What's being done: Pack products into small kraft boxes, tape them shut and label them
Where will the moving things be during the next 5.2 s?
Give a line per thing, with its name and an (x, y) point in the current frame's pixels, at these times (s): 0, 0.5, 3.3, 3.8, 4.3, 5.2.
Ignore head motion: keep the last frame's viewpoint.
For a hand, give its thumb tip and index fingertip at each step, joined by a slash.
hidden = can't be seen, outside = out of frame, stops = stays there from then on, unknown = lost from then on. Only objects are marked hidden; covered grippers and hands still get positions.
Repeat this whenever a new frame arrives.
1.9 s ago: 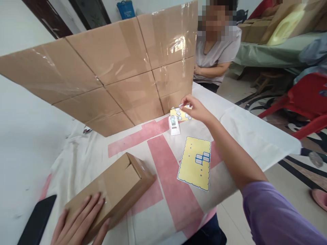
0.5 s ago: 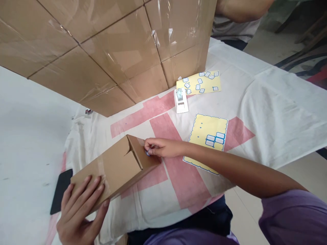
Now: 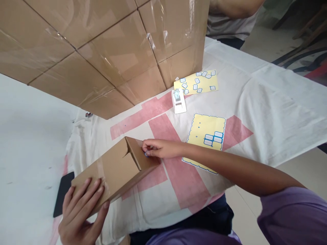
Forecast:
small kraft cardboard box: (114, 171) (115, 172) (226, 38) hidden hidden hidden
small kraft cardboard box: hidden hidden hidden hidden (83, 89) (64, 103)
white and yellow snack packet: hidden hidden (81, 109) (81, 109) (84, 107) (65, 113)
left hand: (106, 200)/(103, 188) (105, 211)/(105, 193) unknown
right hand: (145, 155)/(149, 154) (144, 152)/(137, 138) (220, 52)/(250, 24) (117, 102)/(112, 95) (70, 99)/(67, 85) (46, 105)/(51, 101)

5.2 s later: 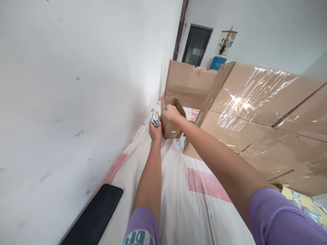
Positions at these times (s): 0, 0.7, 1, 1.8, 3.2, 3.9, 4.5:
small kraft cardboard box: (173, 119) (182, 134) outside hidden hidden hidden hidden
white and yellow snack packet: (155, 119) (153, 128) outside hidden outside hidden hidden
left hand: (162, 121)/(156, 119) (162, 149)/(149, 129) outside unknown
right hand: (164, 112)/(165, 110) (177, 134)/(172, 114) outside unknown

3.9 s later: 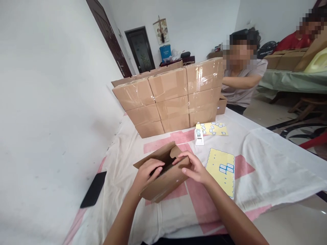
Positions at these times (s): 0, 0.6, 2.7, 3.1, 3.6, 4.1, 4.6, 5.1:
left hand: (160, 166)/(164, 165) (142, 163)/(149, 158) (163, 181)/(163, 166) stops
right hand: (183, 167)/(179, 156) (176, 164)/(175, 151) unknown

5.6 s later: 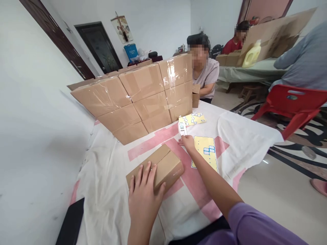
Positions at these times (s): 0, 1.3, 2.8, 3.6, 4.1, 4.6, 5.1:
small kraft cardboard box: (156, 171) (144, 162) stops
left hand: (159, 181)/(155, 166) (184, 131)/(182, 133) (183, 134)/(183, 137) (182, 133)/(181, 131) (182, 136)/(183, 132) stops
right hand: (180, 135)/(179, 137) (182, 137)/(183, 141) (183, 133)/(182, 132) stops

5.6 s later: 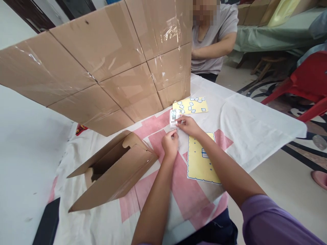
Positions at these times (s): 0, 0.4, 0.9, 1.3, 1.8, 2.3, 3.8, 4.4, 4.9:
small kraft cardboard box: (117, 169) (117, 169) (117, 169) (117, 169) (117, 169) (119, 167) (123, 165) stops
strip of clear tape: (176, 128) (174, 127) (146, 173) outside (46, 222) (81, 163) (99, 163) (105, 161) (107, 161)
left hand: (177, 133)/(178, 129) (174, 128)/(170, 123) (147, 170)/(115, 158) (102, 229)/(25, 240) (82, 208)/(76, 204) (83, 181)/(89, 164) (119, 179)/(107, 165) stops
right hand: (176, 124)/(174, 123) (176, 124)/(176, 122) (172, 126)/(174, 125) (81, 239)/(88, 239) (31, 203)/(57, 209) (81, 156)/(76, 158) (100, 162)/(98, 163) (107, 161)/(98, 160) (110, 161)/(101, 160)

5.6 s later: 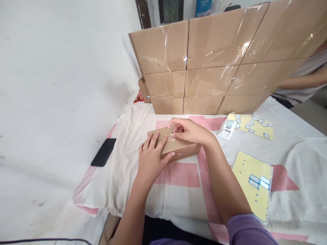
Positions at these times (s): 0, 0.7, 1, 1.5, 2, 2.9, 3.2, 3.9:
small kraft cardboard box: (174, 144) (175, 145) (175, 145) (176, 144) (174, 143) (168, 152) (174, 153) (180, 146)
left hand: (171, 152)/(166, 136) (170, 152)/(172, 139) (171, 152)/(173, 140) (170, 153)/(174, 141) stops
right hand: (176, 135)/(170, 130) (177, 135)/(170, 131) (176, 134)/(170, 131) (172, 126)/(170, 129) (174, 126)/(173, 129) (170, 127)/(171, 124) unknown

